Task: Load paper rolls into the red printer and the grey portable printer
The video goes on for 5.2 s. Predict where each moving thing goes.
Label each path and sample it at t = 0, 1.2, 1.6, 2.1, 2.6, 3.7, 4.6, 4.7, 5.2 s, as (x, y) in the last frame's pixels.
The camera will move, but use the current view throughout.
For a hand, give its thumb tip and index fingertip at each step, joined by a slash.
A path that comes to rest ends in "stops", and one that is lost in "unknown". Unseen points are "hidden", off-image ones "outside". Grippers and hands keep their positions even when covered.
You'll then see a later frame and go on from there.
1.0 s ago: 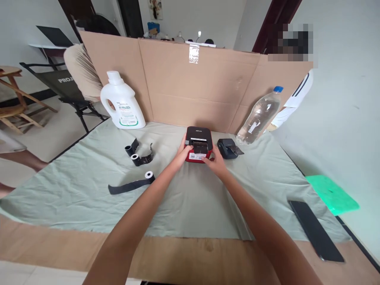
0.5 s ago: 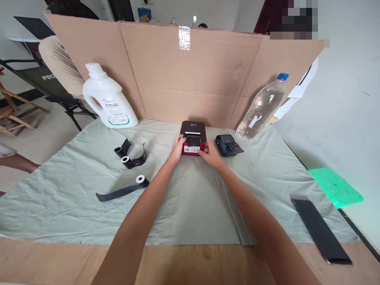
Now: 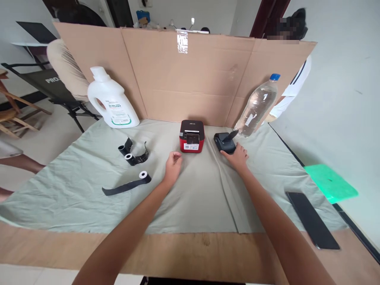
grey portable printer: (224, 142) (214, 190) (214, 191) (214, 193) (214, 193) (214, 191) (214, 191) (213, 191) (213, 187)
black paper roll with white core: hidden hidden hidden hidden hidden (215, 182) (214, 175) (198, 167) (134, 162)
left hand: (180, 157)/(180, 155) (201, 191)/(205, 182) (199, 196)/(204, 186) (198, 203)/(203, 187) (198, 202)/(204, 187) (213, 183)/(218, 184) (211, 181)/(208, 179) (197, 173)/(192, 172) (136, 167)/(130, 165)
right hand: (221, 152)/(236, 145) (204, 202)/(219, 193) (205, 204)/(217, 188) (203, 207)/(221, 189) stops

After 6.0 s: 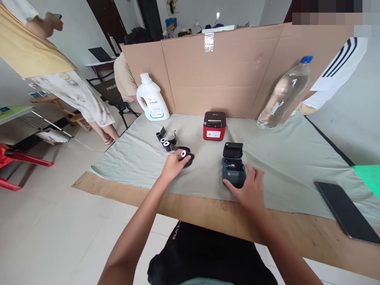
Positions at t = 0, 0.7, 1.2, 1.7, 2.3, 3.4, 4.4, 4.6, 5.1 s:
black paper roll with white core: (184, 155) (233, 159) (232, 160) (230, 162) hidden hidden hidden hidden hidden
left hand: (190, 156)/(187, 156) (230, 182)/(231, 166) (225, 182)/(236, 183) (226, 183)/(237, 184) (226, 186)/(237, 188) (228, 189)/(236, 191) (229, 168)/(226, 159) (232, 169)/(228, 160) (232, 168)/(228, 160)
right hand: (227, 178)/(244, 165) (241, 160)/(236, 160) (239, 160)/(235, 161) (236, 163)/(233, 162) (236, 156)/(234, 156) (233, 166)/(231, 155) (237, 167)/(236, 160) (237, 167)/(236, 161) (238, 167)/(237, 163)

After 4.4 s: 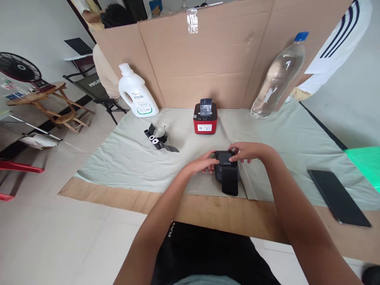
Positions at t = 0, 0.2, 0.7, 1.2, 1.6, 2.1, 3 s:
grey portable printer: (226, 167) (225, 167) (225, 165) (223, 167) (221, 166) (221, 163) (234, 121)
left hand: (221, 163)/(219, 153) (224, 164)/(221, 155) (224, 163)/(221, 154) (219, 163)/(217, 152) (210, 167)/(216, 152) (210, 163)/(215, 150) (230, 185)/(234, 171)
right hand: (229, 161)/(228, 154) (229, 161)/(229, 155) (230, 162)/(229, 157) (221, 162)/(228, 160) (211, 167)/(223, 146) (213, 165)/(223, 144) (231, 121)/(241, 112)

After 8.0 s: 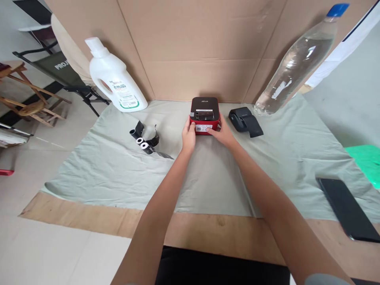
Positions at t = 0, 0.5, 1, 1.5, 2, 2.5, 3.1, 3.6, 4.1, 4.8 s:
red printer with black lid: (204, 116) (215, 151) (218, 156) (218, 155) (218, 154) (218, 155) (217, 152) (217, 152) (217, 152) (217, 146)
black paper roll with white core: hidden hidden hidden hidden hidden hidden hidden (216, 157) (215, 151) (173, 145)
left hand: (194, 120)/(191, 113) (200, 172)/(197, 155) (199, 176)/(200, 161) (195, 176)/(203, 164) (191, 174)/(204, 161) (194, 177)/(203, 164) (199, 180)/(209, 167) (198, 177)/(199, 159) (201, 181)/(213, 173) (196, 171)/(199, 158)
right hand: (204, 129)/(215, 109) (214, 171)/(232, 146) (216, 177)/(233, 152) (237, 172)/(244, 150) (239, 172)/(244, 150) (240, 172)/(246, 151) (237, 170)/(237, 149) (241, 157)/(231, 141) (219, 147)/(212, 147) (166, 157)/(161, 143)

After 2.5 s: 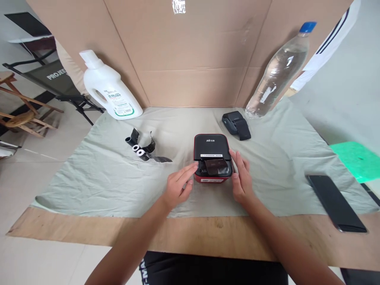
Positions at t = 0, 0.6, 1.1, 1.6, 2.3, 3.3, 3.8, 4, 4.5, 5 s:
red printer with black lid: (212, 158) (211, 155) (211, 155) (210, 155) (211, 149) (208, 150) (210, 154) stops
black paper roll with white core: (137, 149) (137, 149) (137, 149) (137, 149) (137, 149) (134, 147) (173, 146) (200, 157) (208, 154) (209, 151)
black paper roll with white core: hidden hidden (210, 160) (209, 153) (168, 151) (138, 168) stops
left hand: (190, 180)/(199, 168) (196, 184)/(204, 170) (194, 181)/(194, 163) (197, 184)/(208, 176) (193, 174)/(194, 161) (195, 175)/(190, 153) (190, 173)/(186, 156) (198, 178)/(193, 157) (211, 179)/(212, 169) (212, 183)/(214, 182)
right hand: (234, 173)/(238, 153) (231, 172)/(230, 151) (233, 159)/(223, 144) (213, 150)/(207, 150) (161, 163)/(156, 150) (131, 144)/(131, 143) (176, 144)/(182, 138) (201, 158)/(208, 153) (211, 150)/(217, 147) (213, 149)/(209, 145)

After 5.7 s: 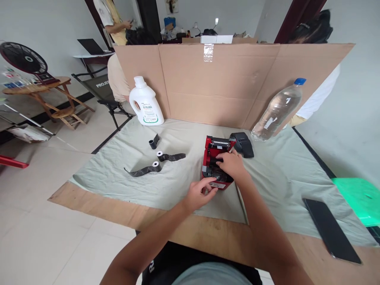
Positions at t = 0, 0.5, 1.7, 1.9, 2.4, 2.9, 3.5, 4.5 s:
red printer with black lid: (217, 162) (218, 163) (217, 167) (218, 166) (215, 152) (206, 137) stops
grey portable printer: (242, 143) (242, 143) (242, 143) (242, 143) (242, 143) (242, 143) (238, 142) (230, 177)
left hand: (216, 188)/(216, 180) (214, 184)/(223, 182) (205, 166)/(205, 154) (204, 165)/(205, 155) (203, 155)/(202, 145) (197, 136)/(196, 129) (202, 151)/(194, 142) (220, 179)/(221, 170)
right hand: (219, 162)/(217, 159) (230, 144)/(231, 140) (229, 166)/(231, 153) (232, 167)/(232, 157) (219, 167)/(227, 151) (209, 144)/(212, 134) (230, 146)/(245, 136) (224, 185)/(244, 170)

